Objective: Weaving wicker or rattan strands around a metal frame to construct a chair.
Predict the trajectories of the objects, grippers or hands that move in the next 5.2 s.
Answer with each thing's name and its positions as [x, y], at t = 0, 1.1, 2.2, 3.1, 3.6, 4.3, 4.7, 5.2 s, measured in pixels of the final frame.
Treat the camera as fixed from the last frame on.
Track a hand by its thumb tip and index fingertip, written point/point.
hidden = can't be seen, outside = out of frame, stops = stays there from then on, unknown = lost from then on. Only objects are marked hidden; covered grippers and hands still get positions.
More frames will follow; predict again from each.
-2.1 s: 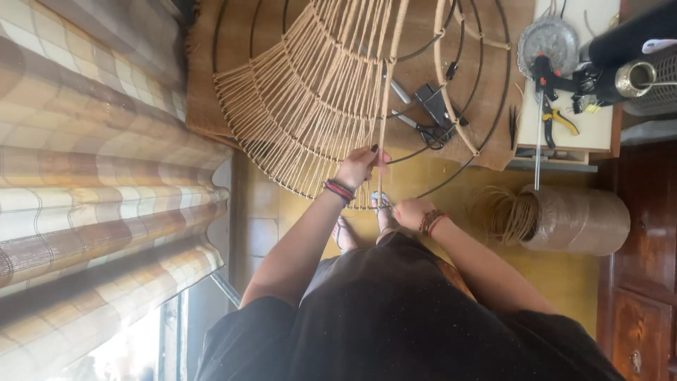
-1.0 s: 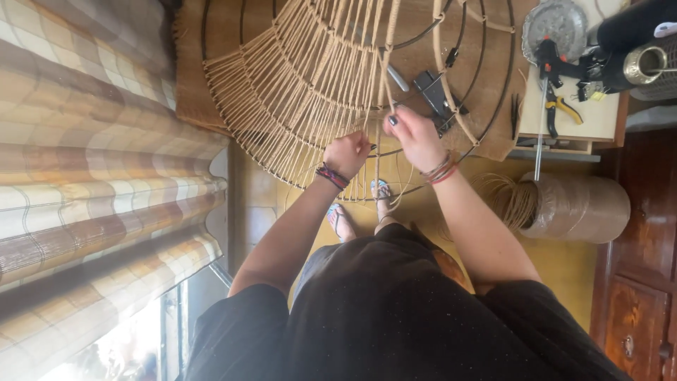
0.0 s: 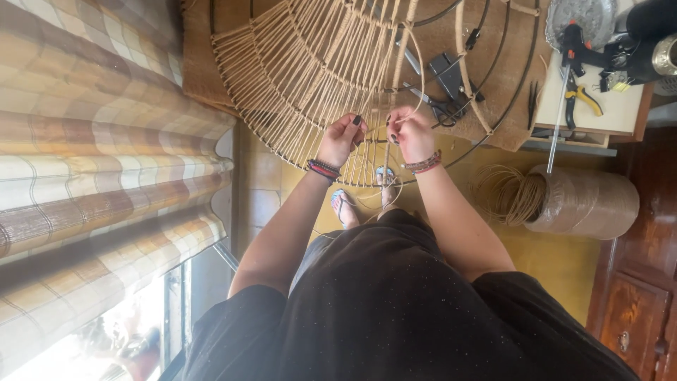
tan wicker weaving strand: [387, 129] [390, 127] [432, 133] [432, 166] [409, 121] [398, 167] [396, 156] [406, 166]
left hand: [357, 119]/[366, 128] [358, 118]/[366, 129] [375, 120]/[384, 133] [416, 117]/[419, 83] [386, 125]/[398, 123] [386, 128]/[394, 149] [390, 120]/[398, 146] [387, 122]/[390, 145]
right hand: [399, 120]/[390, 114] [407, 118]/[406, 117] [462, 145]/[460, 160] [471, 180]/[477, 174] [416, 83]/[415, 102] [405, 211]/[406, 212] [398, 179]/[398, 184] [428, 197]/[432, 202]

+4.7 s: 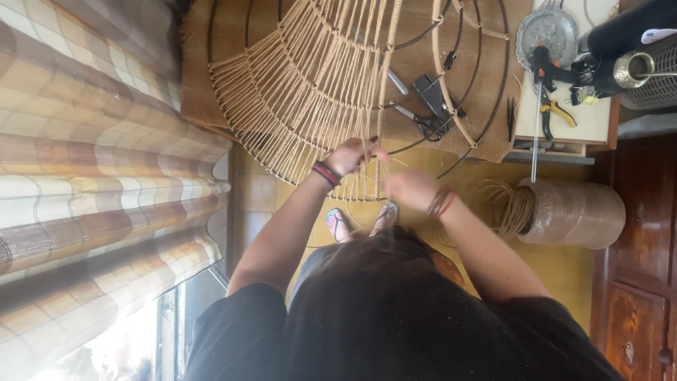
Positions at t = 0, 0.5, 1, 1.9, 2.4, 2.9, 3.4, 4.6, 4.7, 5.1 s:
tan wicker weaving strand: [384, 169] [394, 179] [395, 154] [383, 76] [387, 21] [380, 56] [389, 38] [412, 108] [421, 119] [395, 120]
left hand: [376, 135]/[385, 159] [374, 138]/[378, 159] [376, 146]/[374, 166] [369, 122]/[374, 92] outside outside outside [389, 127]/[386, 140] [378, 123]/[377, 126] [387, 114]/[385, 120]
right hand: [388, 191]/[388, 197] [417, 209]/[421, 213] [403, 203]/[401, 210] [401, 71]/[392, 63] [386, 31]/[386, 34] [362, 25]/[361, 19] [380, 54]/[377, 43] [447, 34]/[409, 44] [468, 63]/[440, 62] [401, 173]/[401, 171]

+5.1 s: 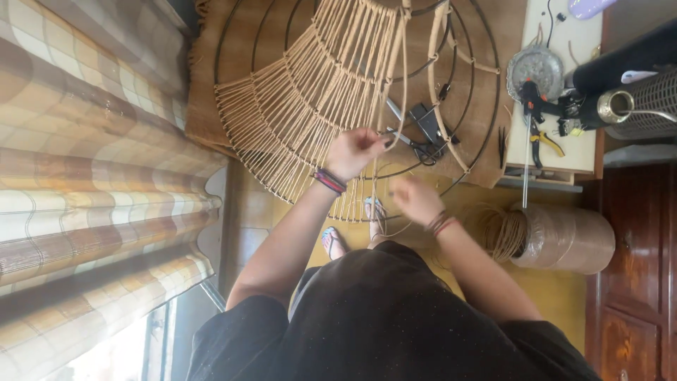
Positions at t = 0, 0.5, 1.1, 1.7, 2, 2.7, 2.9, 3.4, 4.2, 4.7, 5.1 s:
tan wicker weaving strand: [389, 146] [395, 150] [401, 144] [381, 168] [391, 127] [406, 102] [426, 125] [395, 132] [393, 133] [401, 132] [380, 164]
left hand: [382, 141]/[380, 146] [385, 147]/[372, 142] [383, 143]/[385, 141] [384, 130]/[398, 153] [374, 131]/[379, 152] [367, 130]/[372, 150] [373, 134]/[373, 154] [379, 147]/[380, 148] [375, 127]/[386, 130] [375, 131]/[384, 145] [378, 136]/[384, 157]
right hand: [395, 197]/[394, 195] [395, 177]/[391, 157] [411, 164]/[403, 172] [396, 202]/[399, 203] [419, 128]/[416, 109] [426, 110]/[428, 97] [416, 164]/[410, 159] [411, 113]/[405, 98] [414, 122]/[410, 133] [429, 108]/[424, 66] [406, 215]/[410, 223]

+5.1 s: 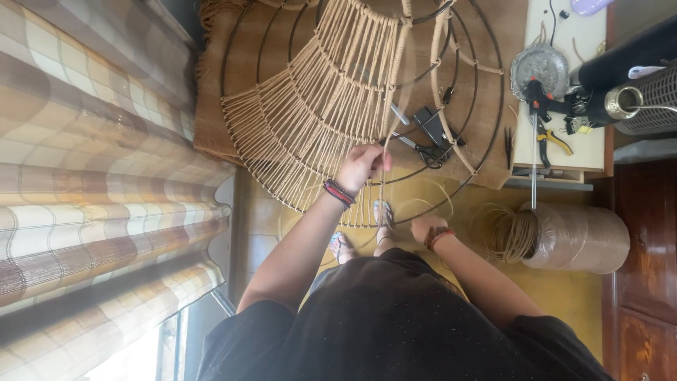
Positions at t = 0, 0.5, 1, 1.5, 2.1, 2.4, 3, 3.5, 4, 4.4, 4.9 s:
tan wicker weaving strand: [385, 169] [396, 169] [392, 151] [397, 187] [396, 62] [392, 58] [393, 56] [394, 58] [395, 57] [393, 49] outside
left hand: [383, 143]/[389, 163] [387, 140]/[383, 159] [390, 141]/[395, 162] [370, 146]/[371, 115] [374, 139]/[382, 100] [368, 128]/[384, 83] [375, 123]/[382, 81] [376, 122]/[384, 77] [397, 24]/[389, 15] outside/[375, 13] outside
right hand: [412, 220]/[417, 228] [401, 180]/[400, 183] [409, 198]/[412, 200] [425, 187]/[419, 180] [416, 47]/[404, 43] [383, 56]/[387, 59] [396, 51]/[389, 51] [396, 54]/[386, 48] [404, 44]/[400, 52] outside [413, 69]/[403, 66]

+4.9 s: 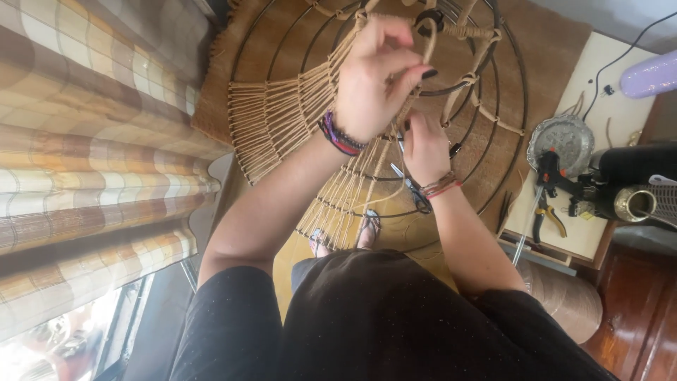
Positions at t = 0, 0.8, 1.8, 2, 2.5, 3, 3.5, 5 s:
tan wicker weaving strand: [427, 58] [390, 197] [367, 222] [395, 211] [392, 213] [378, 225] [367, 235] [366, 267]
left hand: [427, 68]/[415, 76] [367, 212]/[365, 222] [362, 211]/[368, 219] [372, 215]/[366, 210] [364, 216]/[360, 206] [364, 218]/[362, 205] [361, 209]/[364, 212] [340, 213]/[340, 212]
right hand: [418, 129]/[409, 122] [430, 155]/[404, 156] [366, 244]/[367, 246] [367, 245]/[373, 220] [390, 223]/[388, 200] [390, 231]/[377, 232] [376, 259]/[376, 258] [394, 259]/[390, 255]

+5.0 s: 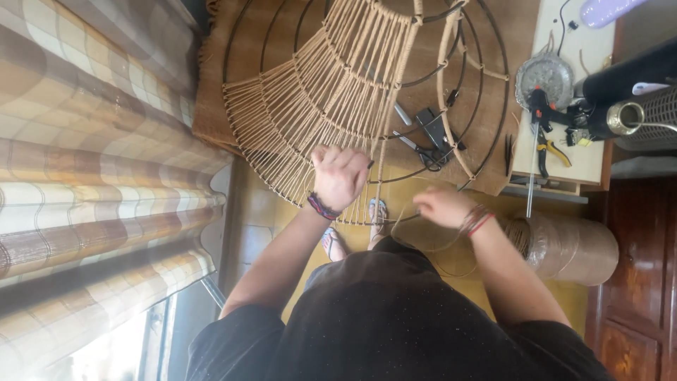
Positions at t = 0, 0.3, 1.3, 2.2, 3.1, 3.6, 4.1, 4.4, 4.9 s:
tan wicker weaving strand: [400, 217] [398, 79] [408, 33] [401, 30] [401, 50] [391, 101] stops
left hand: [367, 163]/[366, 164] [389, 151]/[389, 156] [407, 96]/[403, 109] [388, 42]/[380, 23] [385, 95]/[392, 74] [369, 133]/[383, 116] [383, 136]/[381, 108] [381, 137]/[384, 109] [376, 132]/[386, 104]
right hand: [423, 208]/[417, 207] [460, 28]/[450, 30] outside outside outside [477, 20]/[468, 31] [390, 95]/[403, 81] [387, 96]/[405, 89] [402, 96]/[406, 88]

